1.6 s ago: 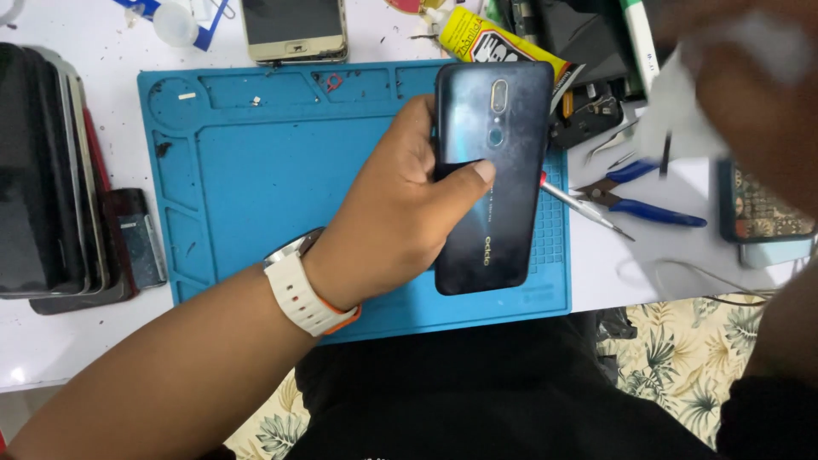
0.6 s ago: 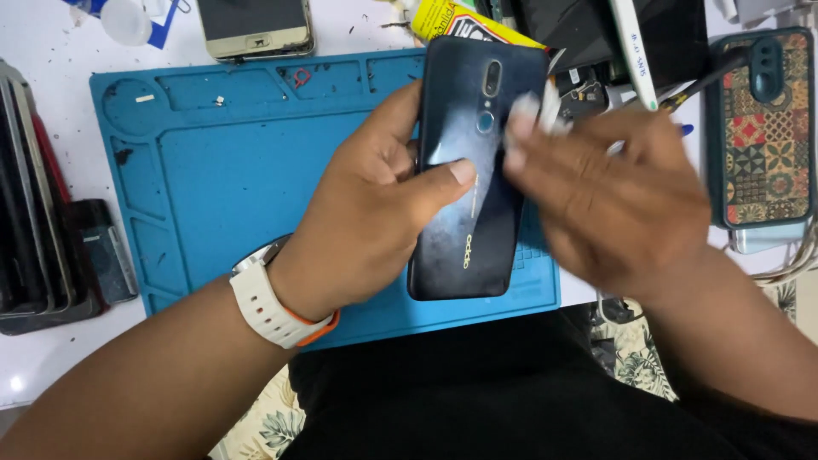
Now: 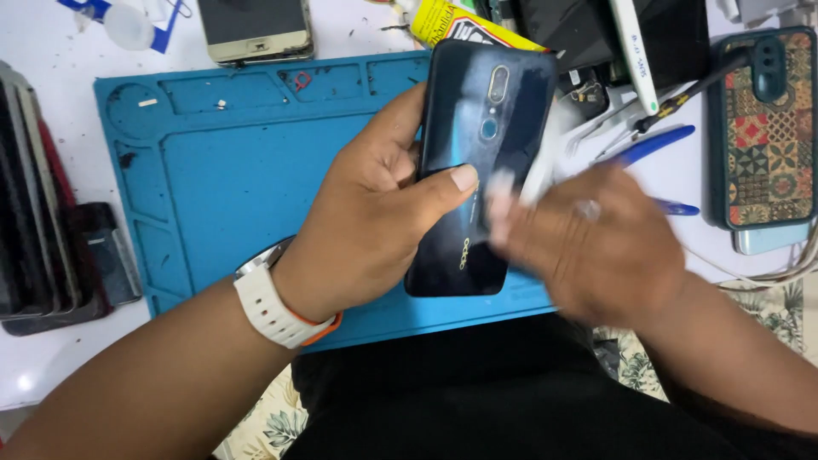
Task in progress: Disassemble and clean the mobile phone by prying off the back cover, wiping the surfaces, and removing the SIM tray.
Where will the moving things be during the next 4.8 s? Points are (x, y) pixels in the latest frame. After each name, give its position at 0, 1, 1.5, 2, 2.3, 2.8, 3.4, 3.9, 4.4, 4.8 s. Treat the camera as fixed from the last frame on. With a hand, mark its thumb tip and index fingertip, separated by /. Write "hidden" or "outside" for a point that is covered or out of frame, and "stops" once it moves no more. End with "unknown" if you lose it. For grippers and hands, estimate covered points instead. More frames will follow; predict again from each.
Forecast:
dark blue Oppo smartphone: (479, 169) (482, 197) (502, 207) (512, 210) (513, 210) (482, 207) (476, 217) (473, 201) (462, 219) (455, 224)
crumpled white cleaning wipe: (530, 172) (560, 116) (609, 61) (612, 76) (606, 92) (576, 70) (553, 119) (473, 240) (527, 106) (524, 130)
left hand: (474, 168)/(485, 80) (487, 195)/(514, 110) (504, 214)/(532, 116) (511, 223)/(533, 121) (511, 226)/(535, 125) (483, 217)/(485, 107) (453, 156)/(528, 108) (436, 130)/(499, 100) (385, 126)/(523, 115) (374, 135)/(533, 149)
right hand: (517, 229)/(494, 229) (557, 192)/(509, 180) (619, 153)/(577, 135) (627, 172)/(631, 141) (616, 170)/(682, 112) (588, 128)/(572, 112) (558, 159)/(532, 175) (444, 335)/(437, 334) (510, 164)/(495, 159) (495, 256)/(479, 207)

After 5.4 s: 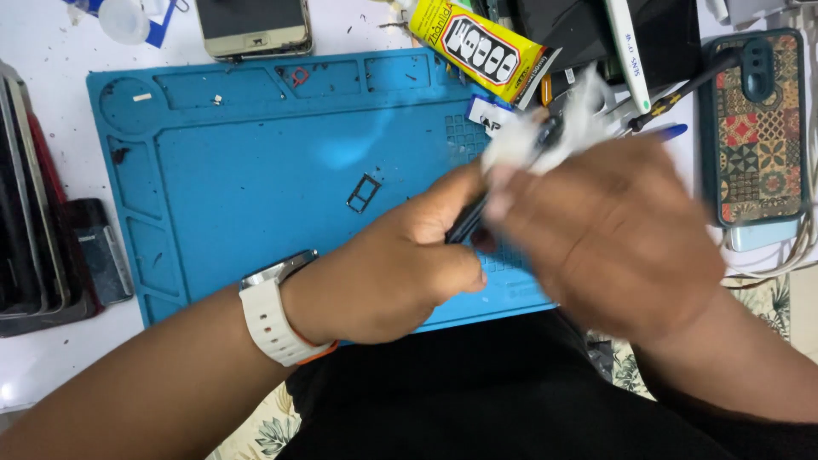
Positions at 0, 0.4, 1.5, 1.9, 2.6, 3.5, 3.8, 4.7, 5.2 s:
dark blue Oppo smartphone: (486, 211) (493, 213) (540, 250) (498, 185) (487, 191) (471, 175) (445, 155) (446, 149) (448, 157)
crumpled white cleaning wipe: (543, 134) (564, 141) (682, 183) (633, 129) (602, 64) (519, 167) (487, 262) (499, 229) (515, 223)
left hand: (477, 268)/(531, 142) (469, 275)/(546, 178) (472, 304)/(588, 248) (466, 265)/(494, 98) (478, 240)/(503, 93) (456, 206)/(480, 86) (427, 176)/(443, 66) (427, 168)/(449, 63) (428, 174)/(470, 72)
right hand: (535, 195)/(508, 182) (536, 220)/(520, 207) (762, 248)/(733, 249) (711, 116)/(728, 109) (610, 118)/(572, 120) (516, 274)/(499, 263) (538, 368)/(511, 355) (516, 279)/(508, 293) (535, 255)/(498, 249)

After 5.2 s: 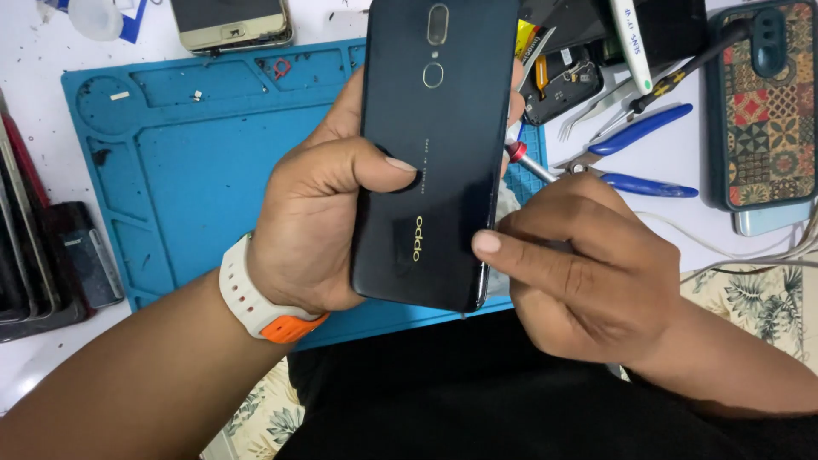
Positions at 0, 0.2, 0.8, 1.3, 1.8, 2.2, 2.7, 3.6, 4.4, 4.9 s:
dark blue Oppo smartphone: (432, 151) (424, 145) (428, 150) (429, 163) (439, 184) (443, 195) (446, 213) (432, 182) (411, 169) (409, 157)
crumpled white cleaning wipe: (505, 217) (501, 210) (456, 211) (421, 194) (437, 246) (463, 217) (495, 125) (444, 187) (470, 258) (542, 226)
left hand: (410, 170)/(454, 59) (404, 161)/(448, 44) (430, 189)/(412, 51) (367, 100)/(457, 81) (318, 102)/(467, 64) (327, 101)/(493, 73) (356, 117)/(510, 85) (430, 147)/(430, 47) (393, 114)/(411, 55) (333, 68)/(448, 55)
right hand: (527, 251)/(488, 245) (523, 245)/(484, 239) (450, 264)/(430, 256) (433, 232)/(409, 232) (402, 331)/(404, 323) (427, 288)/(424, 286) (486, 180)/(459, 179) (428, 256)/(404, 245) (438, 332)/(432, 337) (553, 278)/(559, 284)

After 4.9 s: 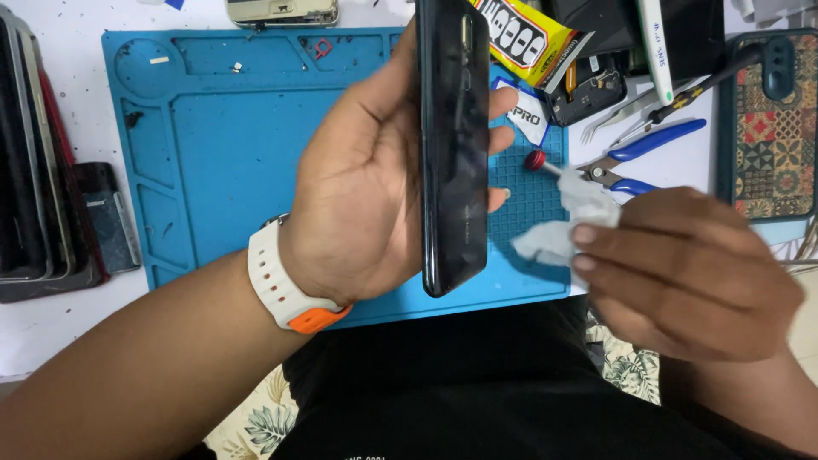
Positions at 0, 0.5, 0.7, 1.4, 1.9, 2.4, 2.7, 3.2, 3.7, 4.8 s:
dark blue Oppo smartphone: (454, 143) (510, 154) (504, 140) (494, 139) (484, 138) (481, 133) (466, 131) (473, 136) (486, 142) (524, 176)
crumpled white cleaning wipe: (571, 220) (618, 225) (601, 230) (594, 255) (549, 200) (523, 205) (552, 190) (504, 220) (536, 186) (594, 167)
left hand: (401, 46)/(496, 50) (514, 153)/(490, 58) (505, 150)/(481, 39) (502, 139)/(472, 22) (496, 139)/(456, 24) (497, 137)/(456, 32) (480, 125)/(430, 19) (491, 144)/(465, 47) (496, 140)/(503, 63) (527, 179)/(529, 71)
right hand: (579, 271)/(586, 276) (688, 228)/(680, 262) (636, 237)/(643, 265) (621, 295)/(619, 303) (530, 245)/(531, 246) (513, 256)/(495, 242) (557, 235)/(533, 234) (516, 335)/(470, 286) (532, 265)/(510, 250) (527, 235)/(525, 229)

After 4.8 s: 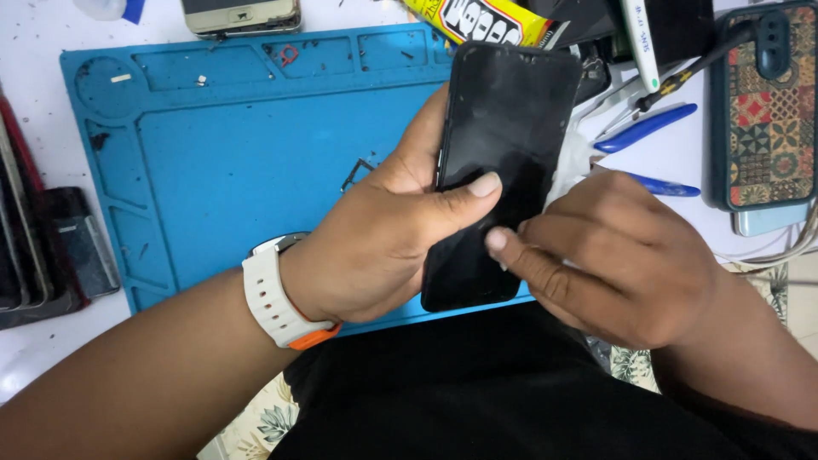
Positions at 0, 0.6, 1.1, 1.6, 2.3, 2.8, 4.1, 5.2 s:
dark blue Oppo smartphone: (496, 179) (504, 200) (512, 206) (514, 205) (545, 207) (540, 204) (482, 224) (477, 220)
crumpled white cleaning wipe: (569, 166) (547, 130) (565, 116) (563, 129) (541, 214) (536, 211) (481, 189) (480, 192)
left hand: (494, 184)/(498, 67) (514, 215)/(532, 100) (524, 227)/(538, 99) (524, 234)/(538, 102) (526, 261)/(566, 133) (521, 253)/(563, 140) (440, 139)/(544, 123) (417, 135)/(558, 120)
right hand: (504, 239)/(500, 235) (558, 113)/(559, 100) (600, 110)/(578, 98) (576, 131)/(566, 130) (536, 230)/(543, 215) (539, 214)/(534, 213) (507, 205)/(478, 183) (511, 206)/(484, 181)

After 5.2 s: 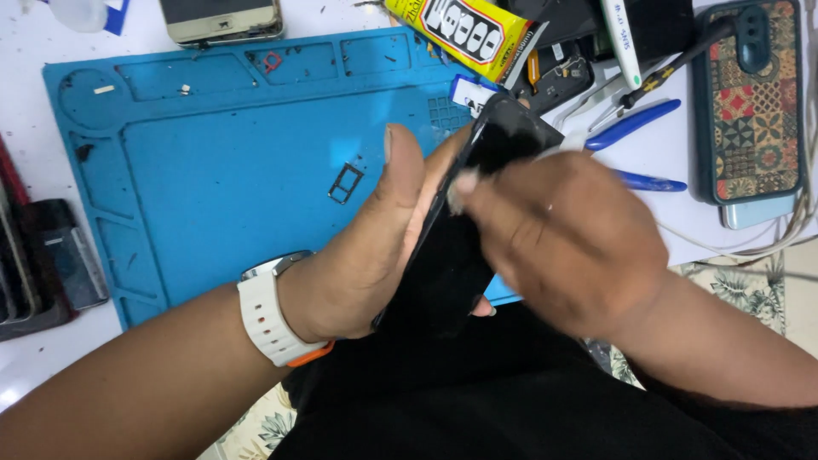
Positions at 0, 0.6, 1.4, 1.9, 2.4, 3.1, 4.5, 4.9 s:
dark blue Oppo smartphone: (460, 217) (443, 183) (448, 167) (453, 179) (457, 183) (456, 206) (457, 184) (449, 187)
crumpled white cleaning wipe: (465, 189) (477, 179) (473, 243) (517, 137) (498, 204) (436, 191) (531, 105) (553, 112)
left hand: (393, 132)/(540, 114) (330, 82)/(487, 92) (414, 105)/(462, 51) (431, 117)/(482, 77) (433, 126)/(476, 75) (397, 107)/(534, 111) (433, 128)/(474, 85) (441, 128)/(466, 47)
right hand: (497, 202)/(468, 178) (389, 256)/(420, 277) (477, 321)/(453, 315) (515, 177)/(479, 176) (488, 327)/(456, 311) (450, 240)/(448, 241) (515, 91)/(552, 140) (597, 79)/(611, 39)

